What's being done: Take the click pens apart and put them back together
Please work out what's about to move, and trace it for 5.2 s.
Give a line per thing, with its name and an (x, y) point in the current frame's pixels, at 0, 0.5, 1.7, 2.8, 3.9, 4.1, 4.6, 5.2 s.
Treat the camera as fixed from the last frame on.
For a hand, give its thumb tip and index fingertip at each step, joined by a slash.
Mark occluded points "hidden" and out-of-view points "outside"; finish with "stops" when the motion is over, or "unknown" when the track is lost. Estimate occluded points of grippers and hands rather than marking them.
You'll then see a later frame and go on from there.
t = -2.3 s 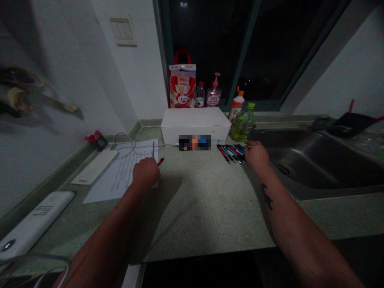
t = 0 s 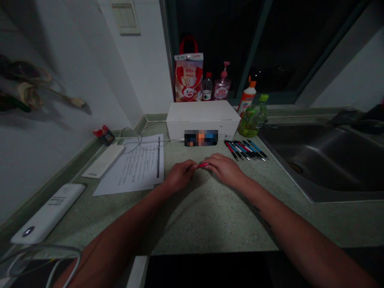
thin white ink refill: hidden hidden (200, 177) (201, 177) (201, 166) (202, 165) (204, 173) (201, 176)
left hand: (195, 166)/(196, 173) (197, 166)/(199, 172) (198, 169)/(200, 169) (187, 173)/(190, 170) (192, 168)/(194, 167) (192, 169)/(195, 169) (188, 167)/(190, 170) (191, 171)/(192, 172)
right hand: (205, 166)/(202, 166) (204, 167)/(202, 168) (204, 165)/(200, 164) (205, 164)/(203, 163) (208, 164)/(206, 166) (209, 164)/(207, 166) (214, 169)/(211, 171) (210, 175)/(208, 176)

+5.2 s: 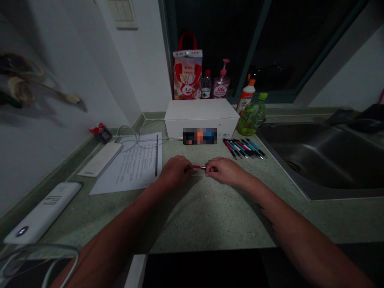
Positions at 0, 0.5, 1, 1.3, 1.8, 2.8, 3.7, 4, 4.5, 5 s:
black pen grip section: hidden (194, 164) (198, 165) (199, 163) (199, 165) (205, 176) (207, 166) (202, 165) (203, 163) (199, 163)
left hand: (189, 170)/(191, 171) (189, 168)/(188, 169) (193, 166)/(196, 168) (193, 165)/(196, 167) (194, 165)/(196, 167) (183, 169)/(186, 171) (196, 167)/(195, 167) stops
right hand: (208, 174)/(207, 175) (203, 168)/(202, 165) (202, 165)/(202, 171) (202, 163)/(204, 170) (201, 164)/(200, 168) (203, 180)/(201, 177) (204, 170)/(202, 168) (203, 167)/(201, 167) (201, 169)/(199, 161) (202, 165)/(201, 165)

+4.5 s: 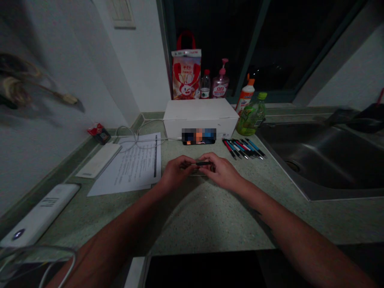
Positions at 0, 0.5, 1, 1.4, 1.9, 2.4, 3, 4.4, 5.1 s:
black pen grip section: (203, 163) (199, 164) (199, 165) (201, 168) (206, 184) stops
left hand: (196, 167)/(195, 166) (195, 166)/(195, 164) (194, 165)/(194, 165) (196, 172)/(198, 171) (192, 171)/(194, 174) (186, 173)/(188, 176) (185, 174)/(186, 178) (187, 169)/(189, 171) (191, 166)/(193, 166)
right hand: (200, 169)/(198, 162) (201, 165)/(200, 165) (202, 165)/(202, 168) (202, 166)/(203, 171) (208, 175)/(206, 177) (211, 173)/(210, 176) (211, 173)/(210, 176) (207, 169)/(207, 168) (204, 170)/(202, 168)

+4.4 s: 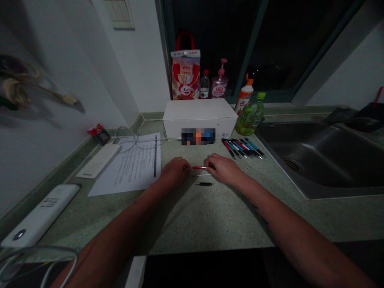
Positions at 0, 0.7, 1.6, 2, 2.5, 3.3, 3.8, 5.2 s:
red click pen: (199, 167) (201, 167) (213, 150) (207, 156) hidden hidden hidden (204, 159)
black pen grip section: (205, 184) (205, 184) (205, 184) (205, 184) (205, 184) (203, 181) (206, 182) (190, 158)
thin white ink refill: (200, 175) (200, 175) (198, 159) (197, 158) (201, 150) (201, 149) (201, 151) (197, 158)
left hand: (187, 168)/(189, 171) (191, 166)/(192, 165) (189, 160)/(192, 161) (187, 159)/(192, 160) (198, 169)/(199, 164) (196, 179)/(205, 177) (202, 181)/(203, 178) (187, 159)/(190, 159)
right hand: (207, 168)/(206, 168) (203, 169)/(202, 168) (215, 153)/(210, 148) (211, 159)/(203, 155) (214, 159)/(202, 151) (214, 158)/(203, 151) (213, 158)/(203, 152) (213, 162)/(199, 157)

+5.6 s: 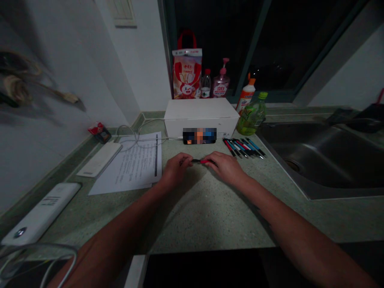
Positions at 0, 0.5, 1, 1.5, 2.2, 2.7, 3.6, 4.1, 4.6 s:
black pen grip section: (196, 161) (197, 162) (197, 162) (198, 160) (198, 162) (197, 161) (204, 168) stops
left hand: (190, 159)/(192, 161) (191, 162)/(193, 162) (190, 162)/(193, 163) (192, 160)/(192, 160) (193, 161)/(192, 161) (192, 161)/(191, 160) (201, 174)/(200, 175) (202, 178)/(202, 178) (203, 178)/(203, 179)
right hand: (206, 163)/(203, 162) (206, 162)/(203, 162) (204, 165)/(202, 163) (205, 161)/(203, 164) (204, 162)/(202, 165) (205, 162)/(202, 165) (209, 152)/(208, 146) (208, 153)/(206, 140) (207, 152)/(207, 136)

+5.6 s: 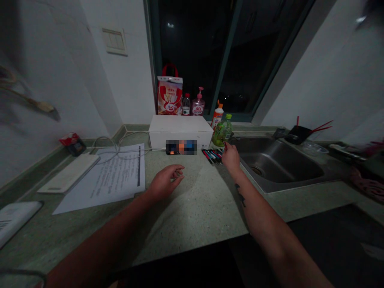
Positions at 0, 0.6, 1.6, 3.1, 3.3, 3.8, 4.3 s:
bunch of click pens: (214, 156) (216, 156) (221, 156) (228, 159) (226, 160) (228, 161) (205, 148)
left hand: (181, 177)/(183, 170) (181, 178)/(184, 170) (181, 180)/(185, 173) (182, 176)/(184, 172) (181, 176)/(184, 172) (181, 175)/(184, 172) (193, 162)/(189, 152)
right hand: (225, 149)/(223, 142) (205, 155)/(219, 148) (215, 159)/(225, 154) (220, 161)/(223, 157) (219, 161)/(222, 157) (221, 162)/(224, 156) (196, 143)/(196, 139)

